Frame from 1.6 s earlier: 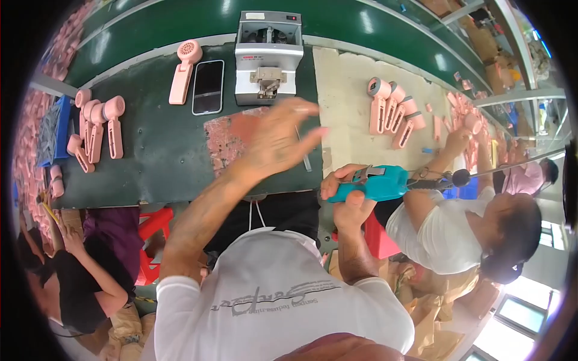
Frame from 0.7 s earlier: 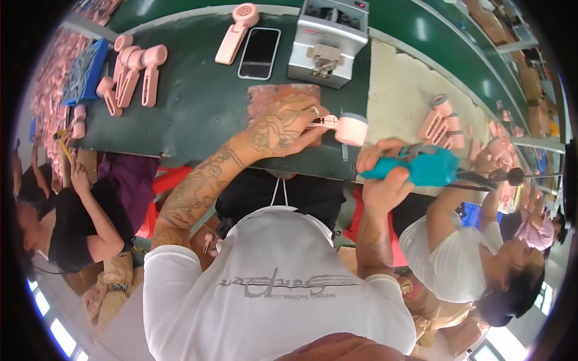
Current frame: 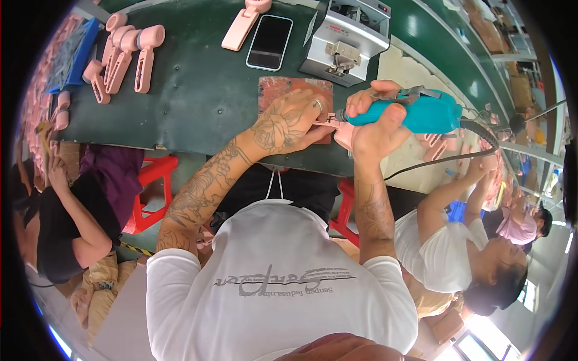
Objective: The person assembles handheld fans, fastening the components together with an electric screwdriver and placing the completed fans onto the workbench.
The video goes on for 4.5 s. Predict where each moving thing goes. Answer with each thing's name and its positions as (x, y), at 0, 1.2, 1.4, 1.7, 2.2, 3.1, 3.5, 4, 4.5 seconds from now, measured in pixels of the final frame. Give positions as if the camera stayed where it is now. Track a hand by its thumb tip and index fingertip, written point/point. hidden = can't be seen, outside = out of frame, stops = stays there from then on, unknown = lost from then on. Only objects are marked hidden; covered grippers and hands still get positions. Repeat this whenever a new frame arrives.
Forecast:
teal electric screwdriver: (414, 112) (404, 41) (396, 41) (407, 70) (374, 64) (405, 53) (407, 90) (383, 90) (423, 167)
pink handheld fan: (334, 128) (336, 110) (333, 107) (333, 107) (321, 104) (332, 106) (331, 106) (327, 104) (315, 112)
left hand: (324, 133)/(318, 114) (328, 116)/(330, 96) (327, 116)/(326, 95) (326, 118)/(325, 94) (321, 117)/(317, 96) (319, 108)/(321, 94) (324, 110)/(324, 97) (320, 109)/(325, 94) (297, 118)/(298, 108)
right hand: (399, 115)/(373, 83) (378, 29)/(363, 35) (369, 31)/(355, 38) (382, 59)/(368, 55) (345, 60)/(341, 74) (372, 36)/(360, 46) (379, 80)/(366, 73) (349, 84)/(348, 90) (413, 161)/(398, 141)

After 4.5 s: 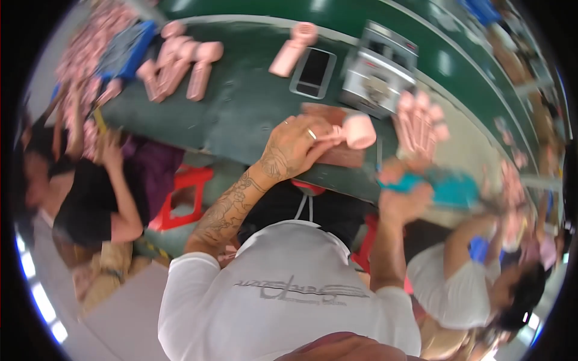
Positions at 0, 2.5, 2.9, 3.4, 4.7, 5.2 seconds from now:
teal electric screwdriver: (438, 188) (412, 73) (413, 97) (407, 96) (415, 111) (409, 112)
pink handheld fan: (341, 134) (192, 79) stops
left hand: (326, 140)/(328, 132) (351, 145)/(351, 124) (351, 145)/(351, 124) (353, 143)/(347, 121) (345, 134)/(351, 122) (348, 132)/(352, 120)
right hand: (429, 182)/(415, 165) (393, 67)/(384, 69) (389, 87)/(381, 86) (383, 89)/(377, 97) (391, 103)/(382, 99) (385, 107)/(378, 111)

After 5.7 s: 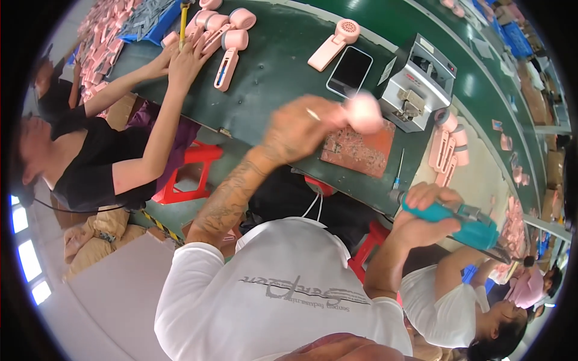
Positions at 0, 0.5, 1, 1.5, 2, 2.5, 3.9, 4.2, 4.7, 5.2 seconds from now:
teal electric screwdriver: (458, 222) (446, 224) (441, 243) (440, 230) (470, 143) (456, 97) (462, 102) (454, 106) (451, 144) (448, 145)
pink handheld fan: (348, 114) (249, 57) stops
pink handheld fan: (441, 137) (441, 137) (440, 129) (429, 156) (390, 149) (387, 145) stops
left hand: (332, 123)/(338, 117) (397, 131)/(398, 112) (445, 143)/(433, 126) (415, 165)/(419, 155) (379, 148)/(385, 138) (381, 155)/(387, 134) (379, 150)/(387, 135) (377, 149)/(384, 135) stops
right hand: (459, 232)/(443, 190) (435, 228)/(424, 196) (426, 249)/(420, 213) (425, 234)/(419, 205) (459, 131)/(443, 114) (439, 85)/(427, 88) (446, 87)/(434, 86) (439, 95)/(426, 96) (433, 134)/(421, 128) (428, 135)/(416, 132)

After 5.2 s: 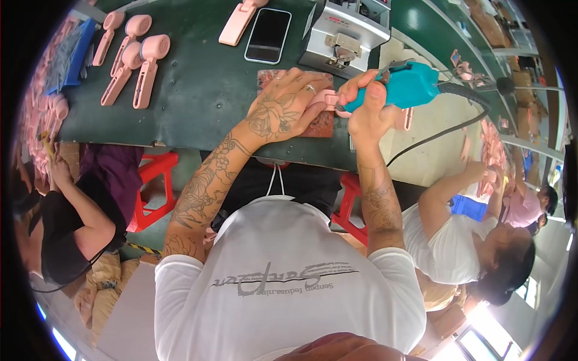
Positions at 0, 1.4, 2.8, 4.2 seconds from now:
teal electric screwdriver: (400, 87) (416, 198) (419, 116) (419, 111)
pink handheld fan: (330, 100) (148, 65) stops
pink handheld fan: hidden (400, 76) (338, 128) (339, 125)
left hand: (321, 105)/(327, 88) (403, 87)/(389, 72) (331, 126)/(323, 113) (336, 125)/(327, 111)
right hand: (372, 81)/(359, 80) (406, 212)/(387, 175) (410, 120)/(381, 86) (400, 108)/(378, 77)

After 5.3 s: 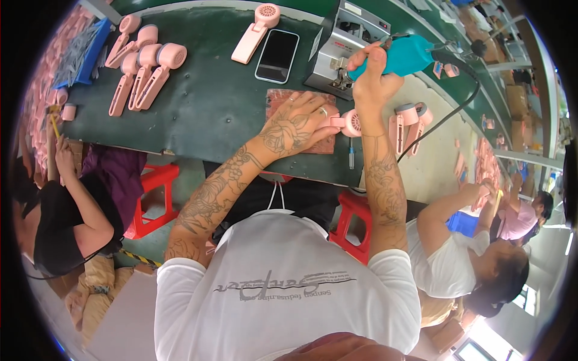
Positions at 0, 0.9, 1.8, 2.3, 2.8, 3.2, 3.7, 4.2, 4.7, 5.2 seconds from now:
teal electric screwdriver: (399, 57) (392, 85) (398, 62) (401, 103) (392, 106) (429, 180) (419, 194) (415, 193) (430, 124) (395, 56)
pink handheld fan: (338, 122) (335, 120) (332, 119) (332, 120) (327, 118) (238, 87) (184, 75) hidden hidden hidden
pink handheld fan: hidden hidden hidden hidden hidden (400, 127) (400, 127) (396, 121) (337, 120) (332, 123)
left hand: (333, 131)/(329, 113) (334, 131)/(323, 110) (324, 123)/(327, 108) (325, 124)/(327, 111) (324, 124)/(324, 115) (238, 99)/(242, 93) (376, 132)/(366, 109) (389, 129)/(378, 116) (327, 126)/(326, 112) (329, 132)/(328, 110)
right hand: (375, 47)/(363, 50) (367, 78)/(359, 83) (377, 54)/(363, 57) (377, 95)/(364, 90) (366, 99)/(354, 102) (438, 190)/(411, 154) (409, 201)/(391, 170) (404, 201)/(391, 172) (425, 117)/(396, 94) (375, 47)/(362, 51)

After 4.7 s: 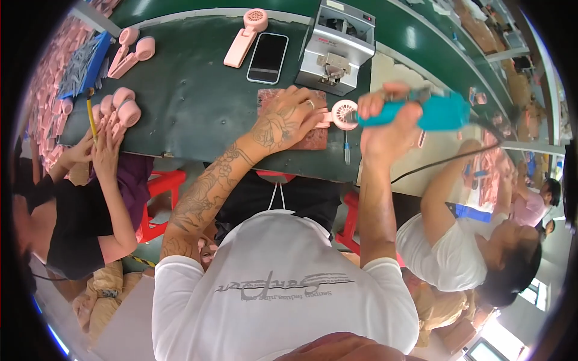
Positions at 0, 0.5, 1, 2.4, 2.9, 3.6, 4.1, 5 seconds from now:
teal electric screwdriver: (421, 112) (381, 46) (383, 44) (387, 68) (384, 51) (387, 98) (383, 99) (404, 185)
pink handheld fan: (330, 116) (324, 119) (326, 119) (322, 118) (320, 117) (320, 118) (313, 121) (132, 87)
left hand: (320, 123)/(320, 109) (324, 129)/(322, 107) (324, 131)/(320, 109) (324, 127)/(317, 106) (317, 120)/(321, 108) (319, 121)/(321, 108) (318, 127)/(320, 110) (397, 138)/(389, 120)
right hand: (414, 105)/(384, 84) (359, 39)/(348, 44) (362, 36)/(352, 42) (361, 60)/(352, 60) (361, 42)/(347, 48) (360, 92)/(350, 90) (357, 95)/(348, 97) (386, 194)/(370, 166)

